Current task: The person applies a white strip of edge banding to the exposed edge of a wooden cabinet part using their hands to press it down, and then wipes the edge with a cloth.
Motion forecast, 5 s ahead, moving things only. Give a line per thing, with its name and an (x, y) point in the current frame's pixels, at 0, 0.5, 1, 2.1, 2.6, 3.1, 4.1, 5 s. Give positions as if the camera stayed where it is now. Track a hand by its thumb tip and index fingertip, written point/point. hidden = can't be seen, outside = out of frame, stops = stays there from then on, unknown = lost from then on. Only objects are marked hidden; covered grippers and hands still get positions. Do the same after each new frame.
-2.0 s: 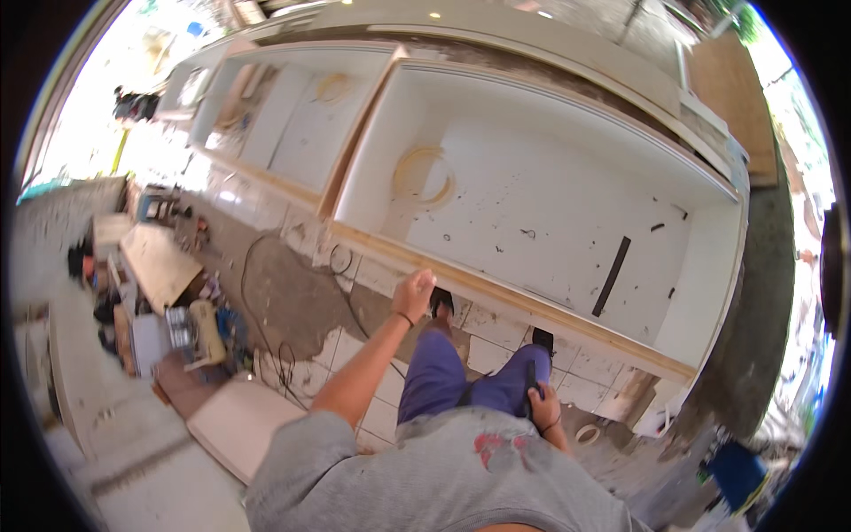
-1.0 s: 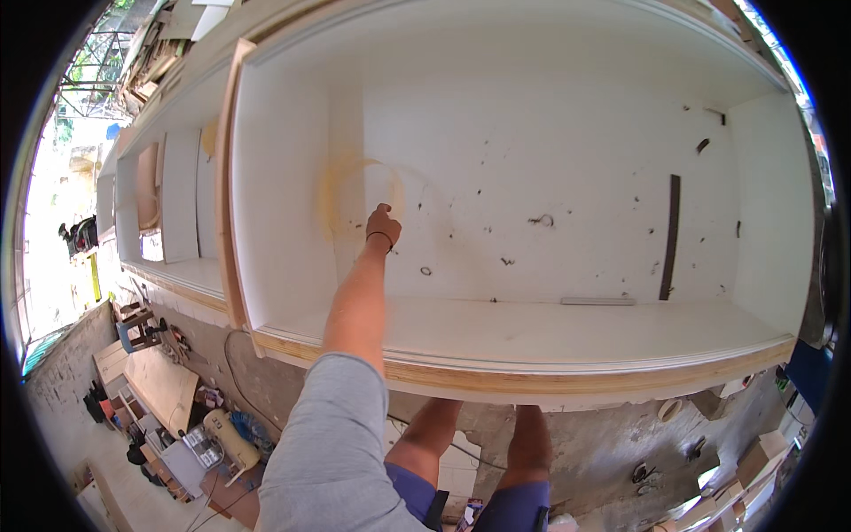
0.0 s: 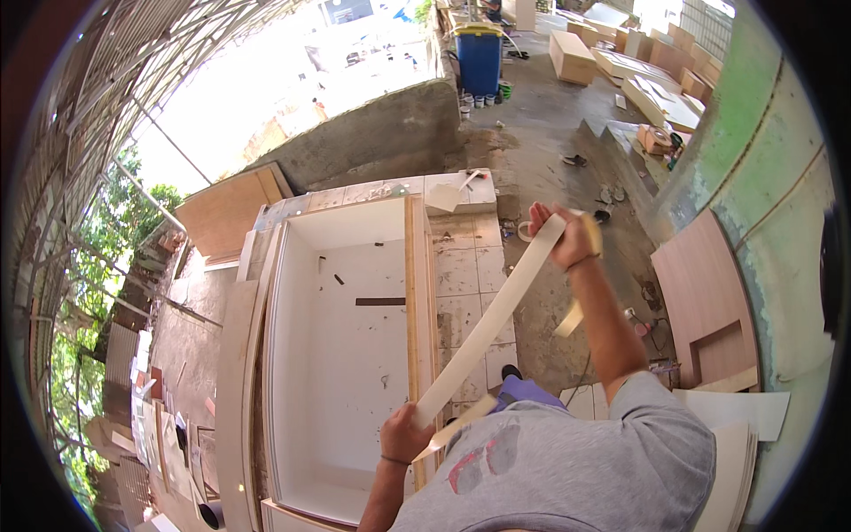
white edge banding strip: (481, 332) (636, 325) (638, 298) (449, 287) (401, 207) (393, 185) (407, 219) (415, 236)
left hand: (430, 422)/(418, 410) (437, 483)/(426, 471) (581, 351)/(573, 351) (479, 355)/(457, 348) (447, 294)/(421, 292) (429, 266)/(413, 267) (433, 266)/(419, 262) (436, 262)/(421, 259)
right hand: (563, 203)/(548, 201) (659, 186)/(651, 181) (635, 232)/(617, 217) (487, 234)/(485, 227) (442, 216)/(442, 209) (425, 215)/(426, 213) (423, 212)/(427, 208) (424, 208)/(429, 206)

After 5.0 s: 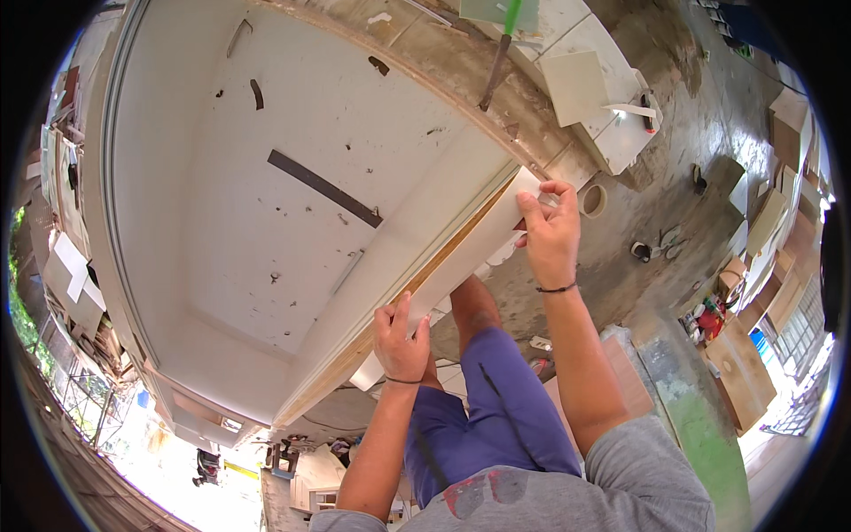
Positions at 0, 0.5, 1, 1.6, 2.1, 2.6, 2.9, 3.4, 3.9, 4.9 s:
white edge banding strip: (432, 289) (437, 288) (441, 283) (441, 281) (436, 285) (436, 285) (433, 286) (432, 289) (435, 287) (405, 314)
left hand: (427, 320)/(408, 291) (430, 319)/(413, 288) (427, 318)/(411, 286) (423, 318)/(407, 285) (427, 314)/(411, 284) (429, 314)/(414, 284) (430, 314)/(415, 283) (433, 309)/(417, 279) (437, 309)/(420, 282) (406, 332)/(386, 314)
right hand: (524, 192)/(538, 188) (530, 191)/(547, 190) (529, 191)/(549, 192) (528, 191)/(551, 200) (536, 187)/(557, 198) (534, 194)/(522, 174) (535, 193)/(517, 181) (527, 195)/(515, 189) (456, 255)/(456, 254) (462, 252)/(464, 243)

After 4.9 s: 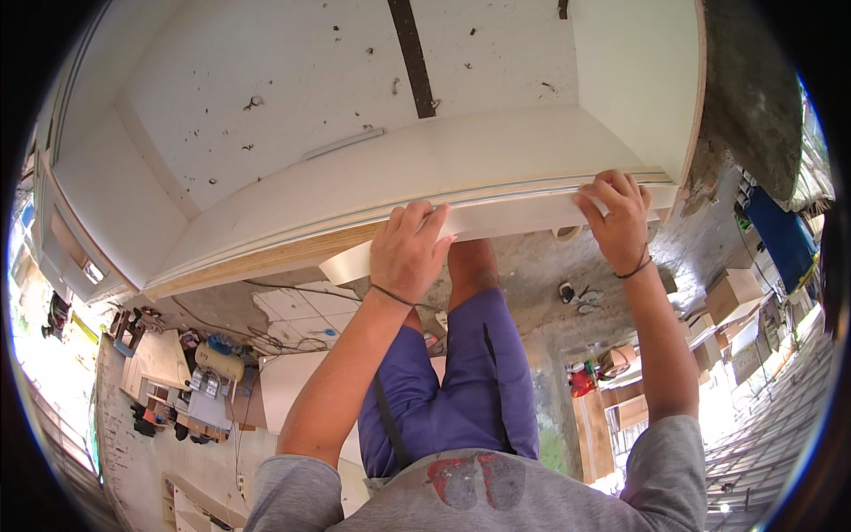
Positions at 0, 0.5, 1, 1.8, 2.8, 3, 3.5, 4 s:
white edge banding strip: (468, 222) (462, 222) (400, 235) (392, 235) (337, 243) (340, 243) (330, 245) (292, 257)
left hand: (447, 242)/(445, 209) (446, 245)/(441, 212) (362, 271)/(353, 234) (368, 251)/(363, 221) (310, 265)/(300, 236) (312, 262)/(304, 235) (317, 257)/(309, 231) (251, 302)/(236, 275)
right hand: (576, 200)/(585, 195) (478, 215)/(498, 199) (483, 212)/(502, 196) (437, 215)/(458, 202) (389, 222)/(411, 207) (391, 222)/(413, 207) (336, 233)/(350, 217) (331, 230)/(348, 213)

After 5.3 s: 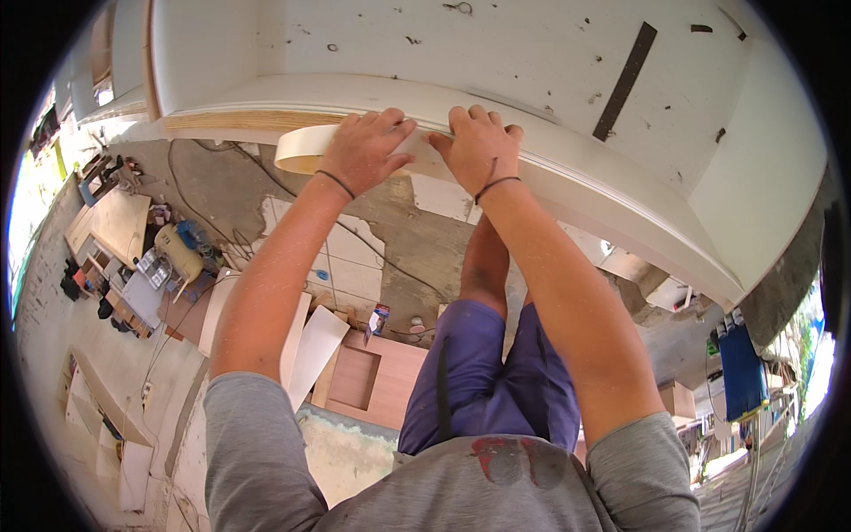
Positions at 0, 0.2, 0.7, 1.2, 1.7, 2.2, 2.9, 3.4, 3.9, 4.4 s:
white edge banding strip: (428, 157) (420, 157) (375, 144) (369, 139) (362, 138) (396, 143) (320, 134) (305, 131) (267, 127) (253, 129)
left hand: (407, 157)/(410, 124) (406, 156)/(409, 121) (292, 174)/(292, 137) (289, 143)/(294, 111) (296, 138)/(301, 109) (281, 143)/(286, 112) (250, 140)/(253, 111) (257, 138)/(259, 111) (222, 142)/(221, 120) (200, 131)/(203, 121)
right hand: (435, 138)/(460, 132) (421, 133)/(445, 126) (446, 140)/(472, 136) (459, 145)/(483, 140) (422, 139)/(449, 133) (331, 123)/(350, 115) (332, 127)/(332, 119) (321, 122)/(330, 120) (273, 122)/(288, 110) (283, 122)/(294, 111)

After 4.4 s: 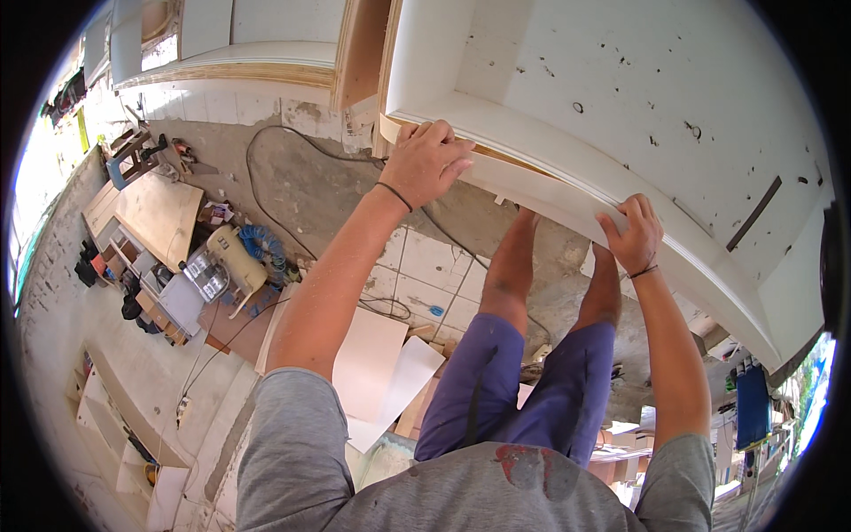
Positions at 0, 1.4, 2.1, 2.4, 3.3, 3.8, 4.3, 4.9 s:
white edge banding strip: (585, 215) (632, 248) (615, 206) (614, 202) (632, 199) (618, 181) (657, 199) (657, 199)
left hand: (468, 167)/(469, 152) (471, 174)/(485, 139) (420, 129)/(403, 120) (418, 122)/(400, 118) (407, 115)/(411, 114) (437, 147)/(403, 122) (476, 225)/(460, 197) (445, 299)/(442, 274)
right hand: (603, 215)/(623, 212) (544, 185)/(567, 183) (466, 152)/(493, 144) (453, 146)/(479, 139) (424, 126)/(444, 109) (439, 145)/(431, 110) (473, 183)/(465, 131) (618, 311)/(633, 288)

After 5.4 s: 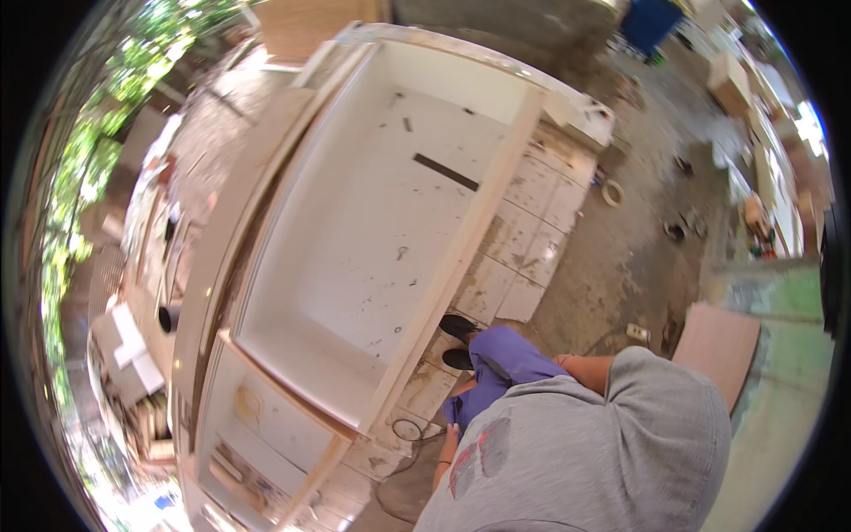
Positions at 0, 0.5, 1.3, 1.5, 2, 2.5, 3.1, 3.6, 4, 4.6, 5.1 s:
left hand: (459, 418)/(449, 412) (495, 520)/(420, 503) (692, 526)/outside (694, 531)/outside (646, 462)/(633, 460) (557, 358)/(552, 348) (560, 418)/(529, 405) (564, 437)/(536, 419) (563, 432)/(559, 405) (564, 464)/(571, 447) (515, 510)/(517, 502)
right hand: (556, 371)/(558, 369) (485, 283)/(490, 278) (385, 339)/(386, 329) (400, 382)/(399, 371) (410, 388)/(406, 378) (486, 463)/(479, 455) (461, 496)/(454, 489) (453, 487)/(450, 482) (433, 468)/(432, 462) (457, 477)/(453, 467) (461, 463)/(461, 450)

